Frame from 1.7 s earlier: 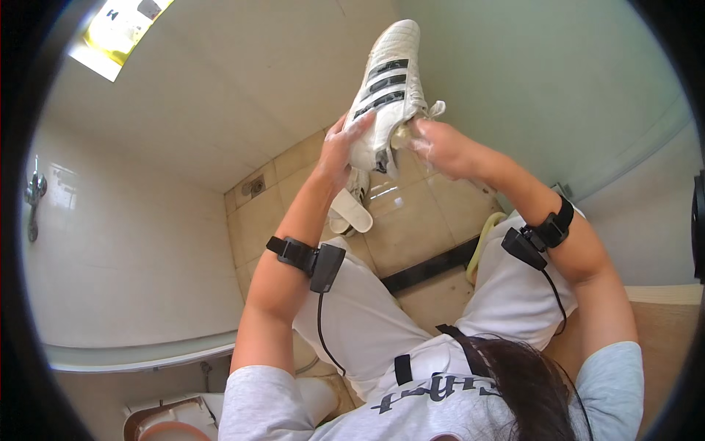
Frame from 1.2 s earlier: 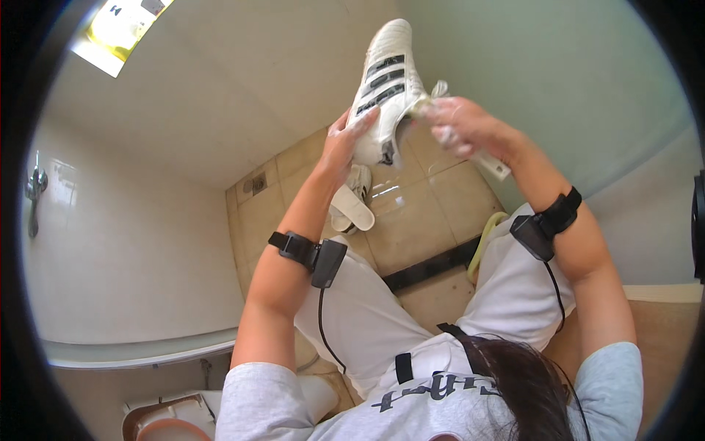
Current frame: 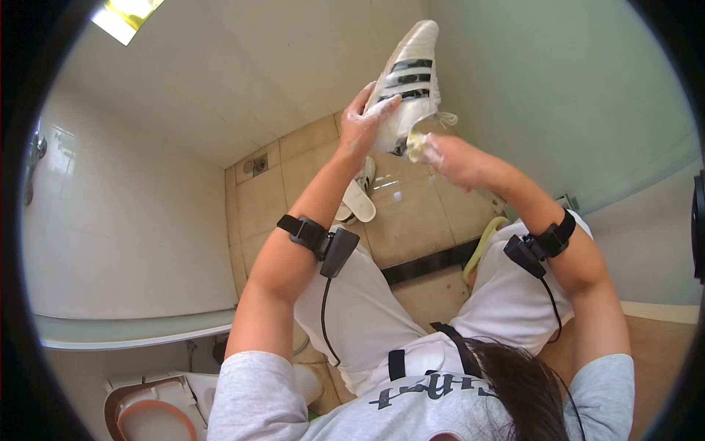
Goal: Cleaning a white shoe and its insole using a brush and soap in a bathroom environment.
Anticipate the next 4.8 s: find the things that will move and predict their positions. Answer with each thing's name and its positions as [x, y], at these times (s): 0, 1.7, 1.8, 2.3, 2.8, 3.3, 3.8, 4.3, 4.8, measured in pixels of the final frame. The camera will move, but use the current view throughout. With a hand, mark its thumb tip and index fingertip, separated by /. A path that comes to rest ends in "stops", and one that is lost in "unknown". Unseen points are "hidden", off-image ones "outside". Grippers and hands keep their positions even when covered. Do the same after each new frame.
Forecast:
white sneaker with black stripes: [408, 88] [415, 93] [418, 90] [410, 85] [422, 99] [420, 83] [413, 104] [419, 80] [408, 86]
long-handled brush with yellow bristles: [441, 159] [460, 151] [445, 163] [461, 140] [434, 159] [454, 149] [423, 152] [451, 148] [440, 147]
left hand: [397, 100]/[385, 88] [396, 93]/[400, 101] [399, 90]/[399, 96] [390, 85]/[393, 93] [400, 90]/[403, 94] [395, 84]/[401, 93] [391, 94]/[389, 100] [392, 77]/[395, 80] [385, 76]/[385, 81]
right hand: [421, 153]/[426, 156] [430, 133]/[428, 139] [419, 154]/[420, 141] [430, 117]/[427, 130] [427, 160]/[430, 153] [418, 127]/[421, 142] [431, 160]/[426, 152] [425, 136]/[426, 131] [425, 137]/[423, 132]

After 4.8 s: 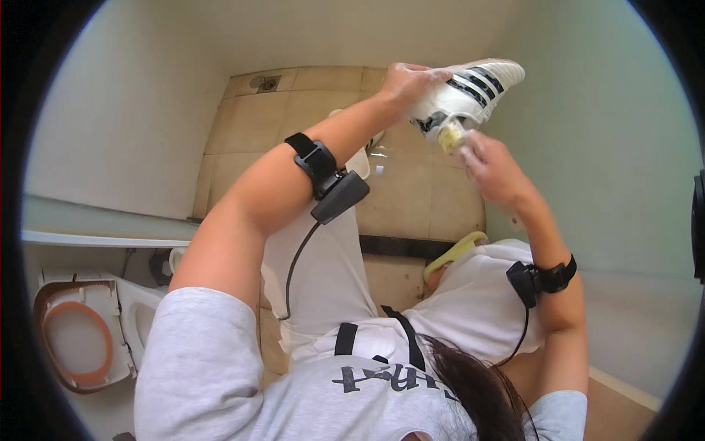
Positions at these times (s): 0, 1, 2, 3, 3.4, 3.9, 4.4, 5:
white sneaker with black stripes: [465, 95] [468, 94] [482, 100] [473, 118] [460, 127] [481, 120] [472, 105] [476, 102]
long-handled brush with yellow bristles: [471, 165] [485, 170] [482, 175] [473, 178] [458, 157] [484, 171] [454, 142] [449, 159]
left hand: [449, 76]/[445, 81] [446, 76]/[443, 84] [446, 81]/[453, 90] [447, 99]/[447, 103] [444, 99]/[435, 103] [451, 95]/[454, 102] [443, 71]/[440, 77] [433, 76]/[431, 81]
right hand: [462, 149]/[461, 144] [463, 139]/[458, 152] [458, 146]/[450, 160] [449, 154]/[441, 163] [458, 169]/[460, 166] [458, 143]/[446, 154] [458, 157]/[462, 157] [446, 168]/[449, 160]

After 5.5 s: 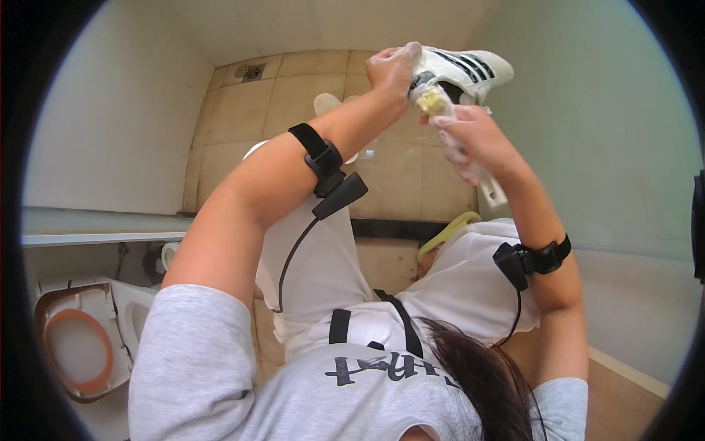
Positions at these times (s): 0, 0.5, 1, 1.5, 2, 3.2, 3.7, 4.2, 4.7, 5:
white sneaker with black stripes: [458, 74] [462, 76] [474, 78] [467, 70] [468, 85] [471, 54] [441, 36] [439, 40] [443, 66] [439, 82]
long-handled brush with yellow bristles: [460, 146] [441, 134] [466, 137] [446, 120] [443, 127] [515, 94] [539, 110] [498, 138] [486, 151] [454, 160]
left hand: [419, 45]/[412, 51] [418, 45]/[415, 50] [422, 50]/[421, 56] [416, 41]/[416, 47] [425, 51]/[423, 57] [448, 57]/[456, 59] [439, 62]/[443, 44] [446, 78]/[440, 39] [449, 70]/[443, 54] [450, 72]/[446, 63]
right hand: [434, 118]/[427, 127] [443, 152]/[445, 147] [441, 118]/[435, 125] [450, 133]/[452, 124] [451, 138]/[451, 125] [491, 91]/[494, 87] [531, 90]/[515, 76] [496, 135]/[482, 111] [446, 138]/[440, 120] [440, 139]/[430, 131]

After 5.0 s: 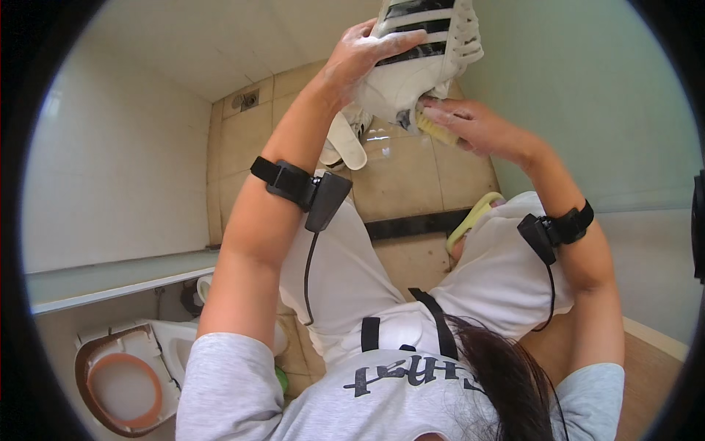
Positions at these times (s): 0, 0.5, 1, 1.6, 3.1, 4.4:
white sneaker with black stripes: [416, 53] [407, 41] [415, 53] [403, 59] [387, 86] [394, 71]
long-handled brush with yellow bristles: [457, 135] [500, 103] [456, 124] [450, 125] [483, 127] [447, 141]
left hand: [423, 38]/[420, 31] [400, 21]/[406, 27] [418, 39]/[420, 37] [418, 45]/[413, 42] [412, 53]/[404, 59] [404, 46]/[399, 39]
right hand: [436, 115]/[425, 108] [453, 102]/[428, 84] [435, 126]/[418, 107] [434, 130]/[415, 107] [453, 131]/[449, 124] [439, 147]/[423, 132]

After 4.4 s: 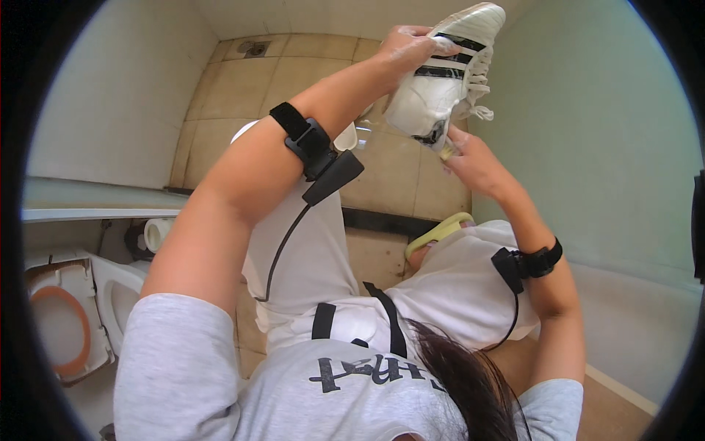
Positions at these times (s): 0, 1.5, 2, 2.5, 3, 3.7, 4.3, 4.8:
white sneaker with black stripes: [445, 75] [465, 30] [485, 40] [461, 67] [423, 147] [422, 138] stops
long-handled brush with yellow bristles: [456, 154] [506, 129] [502, 139] [456, 156] [426, 185] [349, 142] [416, 184] [377, 140]
white insole: [345, 135] [345, 135] [345, 135] [345, 135] [345, 135] [347, 101] [437, 133] [434, 126]
left hand: [457, 55]/[450, 46] outside outside/[454, 2] [430, 24]/[431, 37] outside outside outside/[379, 1] outside
right hand: [446, 157]/[435, 138] [509, 106]/[498, 95] [493, 125]/[480, 109] [447, 120]/[446, 117] [426, 157]/[424, 162] [337, 138]/[344, 141] [416, 161]/[418, 166] [367, 135]/[379, 121]

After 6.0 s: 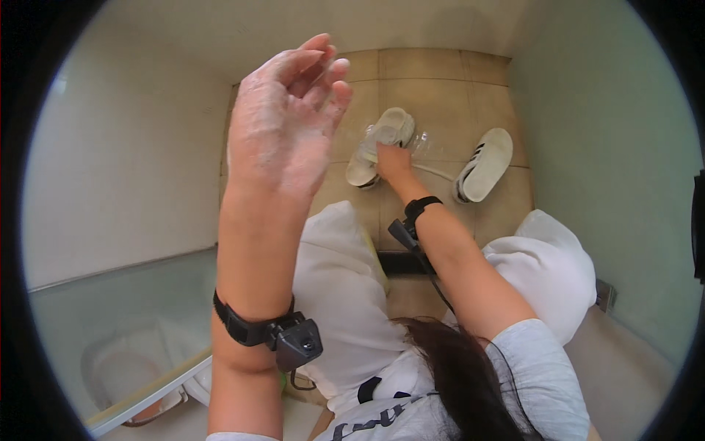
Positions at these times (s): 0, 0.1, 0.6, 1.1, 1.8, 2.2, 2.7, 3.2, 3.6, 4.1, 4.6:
long-handled brush with yellow bristles: [413, 165] [407, 164] [488, 163] [404, 156] [398, 125] [492, 108] [504, 121] [451, 128] [441, 111] [435, 97] [433, 133]
gray cloth: [377, 141] [378, 142] [498, 146] [482, 164] [482, 164] [482, 164] [482, 164] hidden hidden hidden hidden
white insole: [372, 151] [372, 151] [372, 151] [372, 151] [378, 119] [428, 116] [427, 146] [436, 137] [426, 133] [424, 139] [415, 147]
left hand: [312, 55]/[321, 46] [312, 52]/[321, 43] [341, 46]/[351, 39] [332, 44]/[335, 38] [333, 55]/[339, 45] [449, 107]/[421, 45] [386, 40]/[446, 54] [393, 40]/[451, 50] [389, 41]/[436, 49] [394, 40]/[441, 51] [384, 42]/[427, 36]
right hand: [379, 162]/[380, 146] [379, 152]/[386, 139] [481, 151]/[495, 151] [390, 158]/[397, 146] [384, 123]/[394, 123] [461, 69]/[457, 74] [496, 74]/[491, 69] [440, 116]/[442, 67] [426, 103]/[439, 58] [426, 82]/[435, 70] [422, 133]/[427, 107]

